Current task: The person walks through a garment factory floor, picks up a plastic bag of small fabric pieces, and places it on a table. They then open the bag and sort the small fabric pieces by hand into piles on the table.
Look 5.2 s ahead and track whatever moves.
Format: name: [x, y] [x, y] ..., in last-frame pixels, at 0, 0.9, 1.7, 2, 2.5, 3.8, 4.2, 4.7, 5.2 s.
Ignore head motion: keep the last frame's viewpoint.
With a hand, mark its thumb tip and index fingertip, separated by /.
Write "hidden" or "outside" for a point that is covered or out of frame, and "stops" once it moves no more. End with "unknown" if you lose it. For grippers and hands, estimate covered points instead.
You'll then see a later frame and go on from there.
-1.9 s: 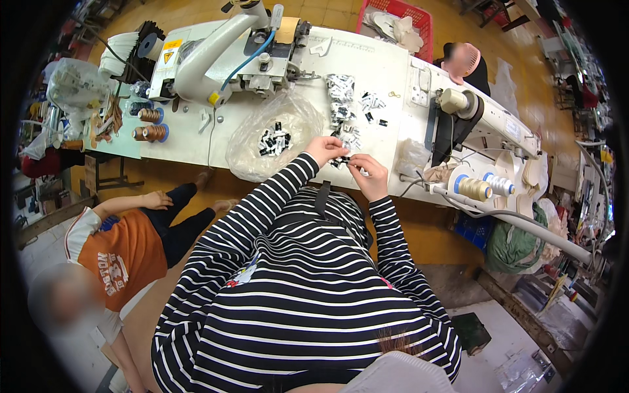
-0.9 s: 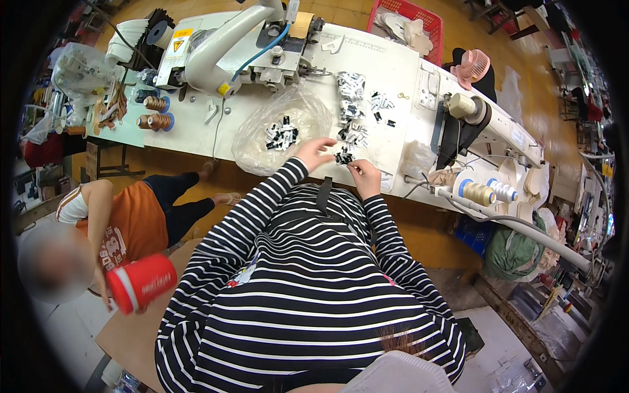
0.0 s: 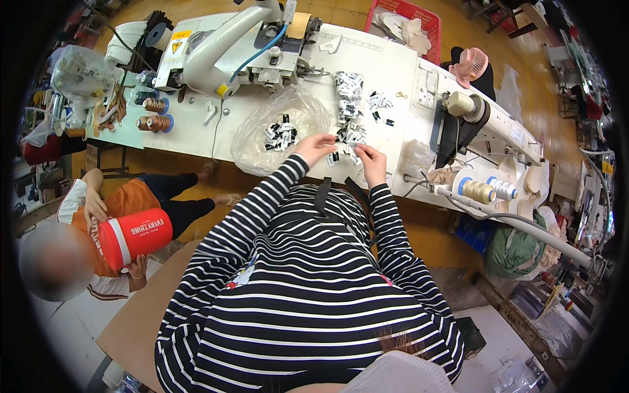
left hand: [334, 148]/[334, 139] [271, 135]/[268, 127] [330, 164]/[330, 160] [288, 137]/[286, 134] [343, 173]/[347, 162] [323, 139]/[325, 133] [324, 151]/[330, 139] [333, 149]/[338, 140] [333, 142]/[334, 142]
right hand: [357, 150]/[356, 146] [328, 133]/[324, 129] [346, 164]/[347, 165] [326, 141]/[326, 140] [356, 165]/[362, 165] [356, 157]/[359, 156] [332, 146]/[331, 143] [342, 145]/[342, 140] [345, 147]/[342, 143]

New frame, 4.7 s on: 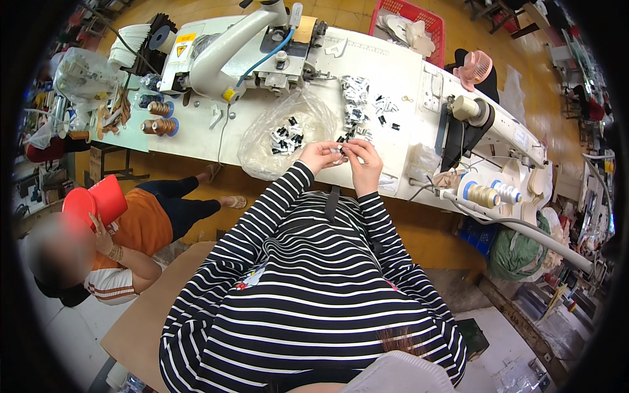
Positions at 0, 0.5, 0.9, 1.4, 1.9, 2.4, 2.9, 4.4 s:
small white fabric label: [337, 150] [341, 155] [316, 141] hidden hidden hidden hidden hidden
small black-and-white fabric label: hidden hidden hidden hidden hidden hidden [376, 159] [307, 134]
left hand: [340, 154]/[345, 145] [340, 146]/[341, 147] [309, 134]/[314, 130] [274, 129]/[277, 126] [334, 150]/[337, 145] [350, 159]/[351, 155] [357, 147]/[358, 145] [291, 138]/[294, 135]
right hand: [349, 150]/[349, 145] [352, 152]/[349, 148] [381, 146]/[379, 143] [373, 154]/[374, 152] [369, 151]/[370, 149] [369, 155]/[370, 152] [381, 158]/[381, 155] [317, 129]/[314, 128]

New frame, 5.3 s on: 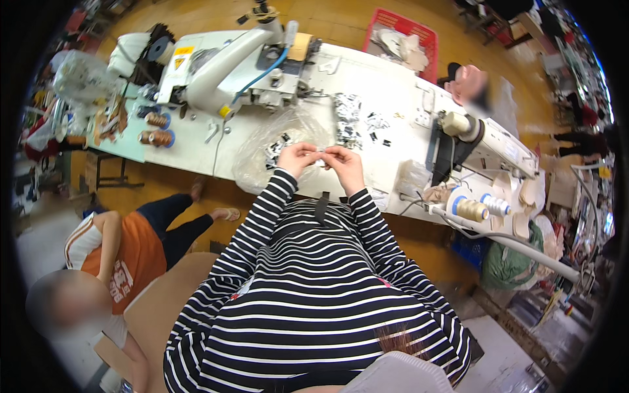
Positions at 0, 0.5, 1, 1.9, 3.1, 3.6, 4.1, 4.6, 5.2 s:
small black fabric label: [386, 142] [382, 146] [372, 144] hidden hidden hidden hidden hidden hidden
left hand: [317, 155]/[316, 150] [275, 154]/[271, 146] [297, 160]/[298, 153] [267, 149]/[261, 144] [276, 157]/[272, 149] [300, 160]/[301, 154] [317, 166]/[318, 159] [331, 168]/[330, 162] [278, 162]/[276, 155]
right hand: [325, 156]/[324, 153] [382, 148]/[385, 145] [372, 147]/[374, 145] [362, 147]/[369, 146] [350, 149]/[355, 148] [354, 161]/[354, 154] [350, 158]/[351, 154] [332, 173]/[338, 155] [343, 167]/[347, 165]

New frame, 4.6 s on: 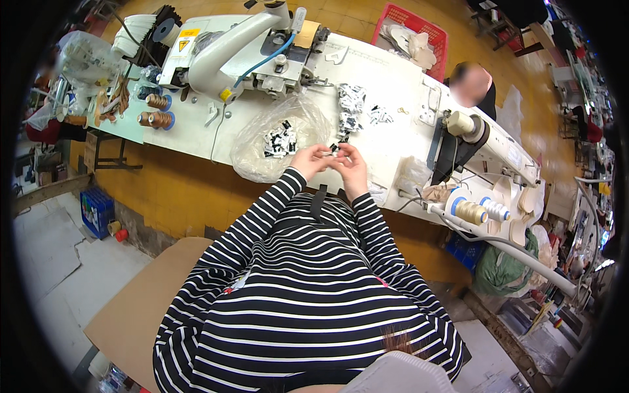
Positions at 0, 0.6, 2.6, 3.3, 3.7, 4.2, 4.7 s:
small white fabric label: hidden hidden hidden [357, 147] [330, 156] hidden hidden
small white fabric label: hidden hidden hidden hidden hidden [348, 158] [324, 160]
left hand: [330, 159]/[330, 152] [277, 149]/[276, 142] [321, 163]/[321, 160] [295, 156]/[295, 150] [328, 153]/[328, 154] [283, 152]/[281, 144] [321, 155]/[321, 152]
right hand: [331, 163]/[339, 146] [343, 159]/[347, 157] [327, 173]/[327, 170] [356, 146]/[356, 148] [339, 156]/[335, 150] [351, 160]/[353, 158] [328, 164]/[324, 160]

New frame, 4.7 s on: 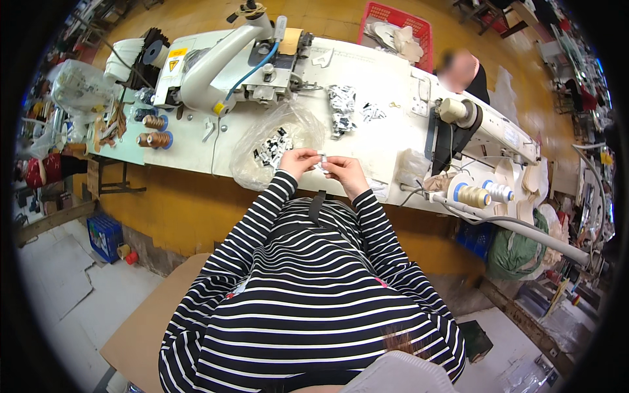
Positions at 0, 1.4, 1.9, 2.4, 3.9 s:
bunch of white fabric labels: [374, 112] [341, 166] [352, 162] [334, 160] hidden
left hand: [318, 158]/[318, 155] [338, 159]/[340, 161] [322, 160]/[319, 158] [300, 151]/[298, 145] [292, 151]/[289, 146]
right hand: [325, 165]/[322, 162] [346, 168]/[345, 167] [357, 162]/[354, 163] [341, 161]/[340, 159] [356, 132]/[360, 122]

